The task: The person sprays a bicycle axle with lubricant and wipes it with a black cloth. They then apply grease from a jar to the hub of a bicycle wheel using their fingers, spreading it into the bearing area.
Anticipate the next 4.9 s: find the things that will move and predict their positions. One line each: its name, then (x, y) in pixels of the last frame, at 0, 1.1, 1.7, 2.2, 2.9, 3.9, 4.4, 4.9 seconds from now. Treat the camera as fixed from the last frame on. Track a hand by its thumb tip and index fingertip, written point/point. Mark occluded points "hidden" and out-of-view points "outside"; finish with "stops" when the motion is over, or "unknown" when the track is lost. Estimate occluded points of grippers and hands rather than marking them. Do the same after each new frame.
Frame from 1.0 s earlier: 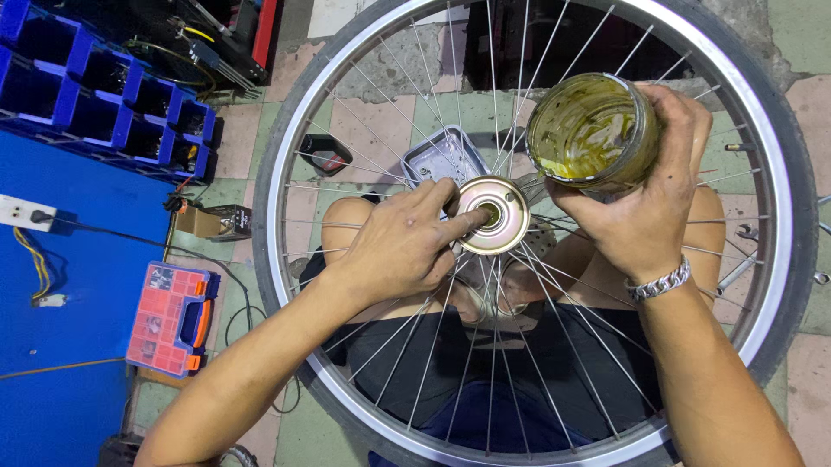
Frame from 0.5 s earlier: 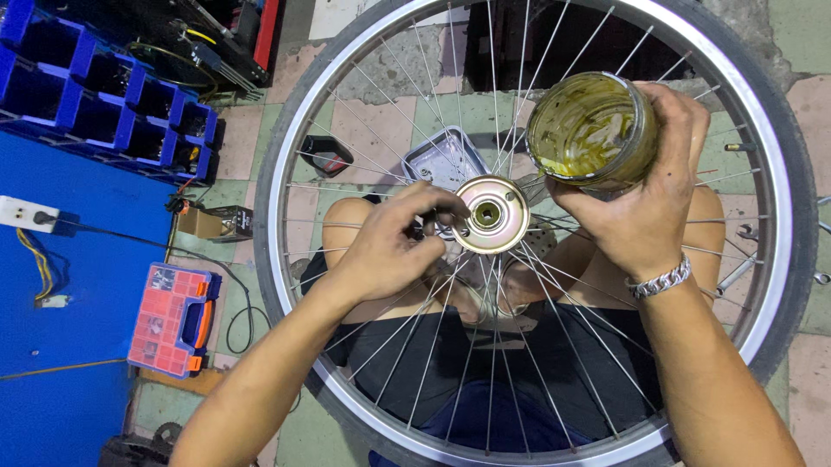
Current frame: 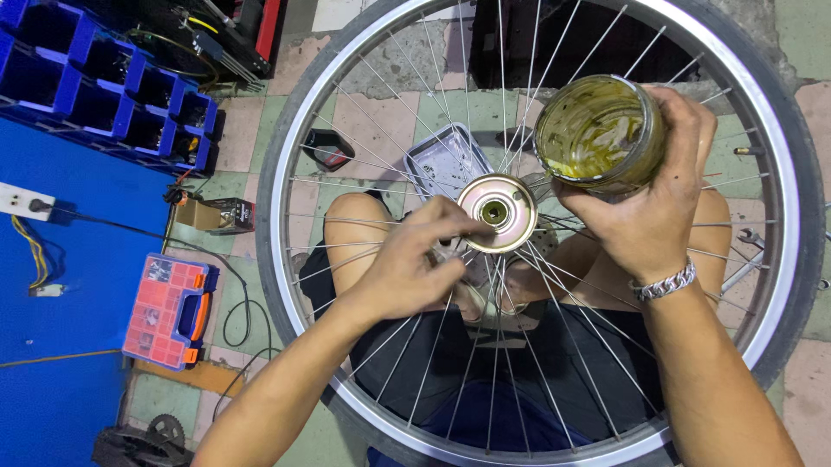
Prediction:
glass jar of grease: (601, 135) (592, 138) (573, 153) (568, 155) (618, 140) (552, 190) (556, 200) (551, 205)
left hand: (454, 260)/(483, 217) (473, 285)/(482, 206) (484, 256)/(478, 160) (458, 264)/(471, 169) (443, 256)/(482, 195) (437, 253)/(482, 190) (453, 277)/(487, 214) (433, 295)/(502, 254)
right hand: (554, 181)/(648, 103) (552, 186)/(640, 106) (541, 201)/(614, 115) (531, 210)/(604, 114) (566, 208)/(635, 105) (525, 236)/(584, 135) (511, 244)/(571, 155) (507, 250)/(575, 151)

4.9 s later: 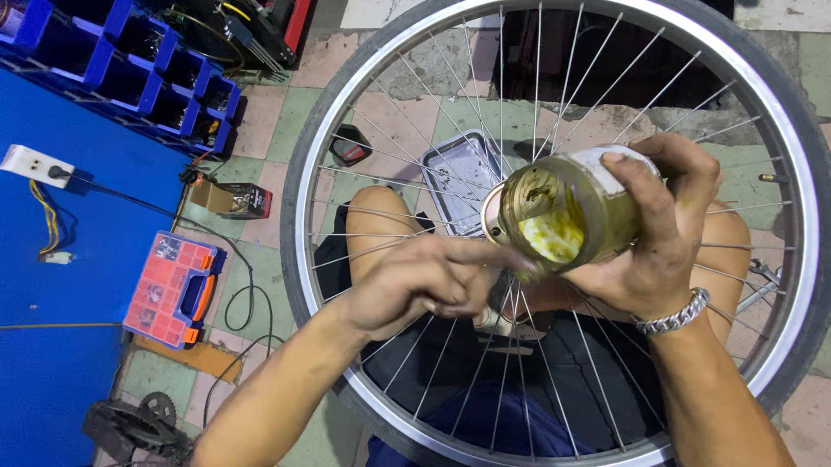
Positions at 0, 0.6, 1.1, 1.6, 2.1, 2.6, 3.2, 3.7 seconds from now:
glass jar of grease: (576, 210) (575, 190) (573, 193) (570, 194) (568, 204) (544, 215) (262, 306) (361, 357)
left hand: (451, 288)/(523, 255) (475, 272)/(524, 190) (452, 271)/(508, 208) (433, 235)/(495, 215) (421, 212)/(492, 207) (411, 265)/(386, 178) (297, 309)/(208, 320) (379, 344)/(324, 347)
right hand: (526, 253)/(608, 158) (549, 238)/(615, 145) (553, 238)/(614, 148) (535, 236)/(601, 154) (521, 259)/(582, 198) (509, 265)/(592, 177) (387, 307)/(391, 225) (389, 296)/(393, 236)

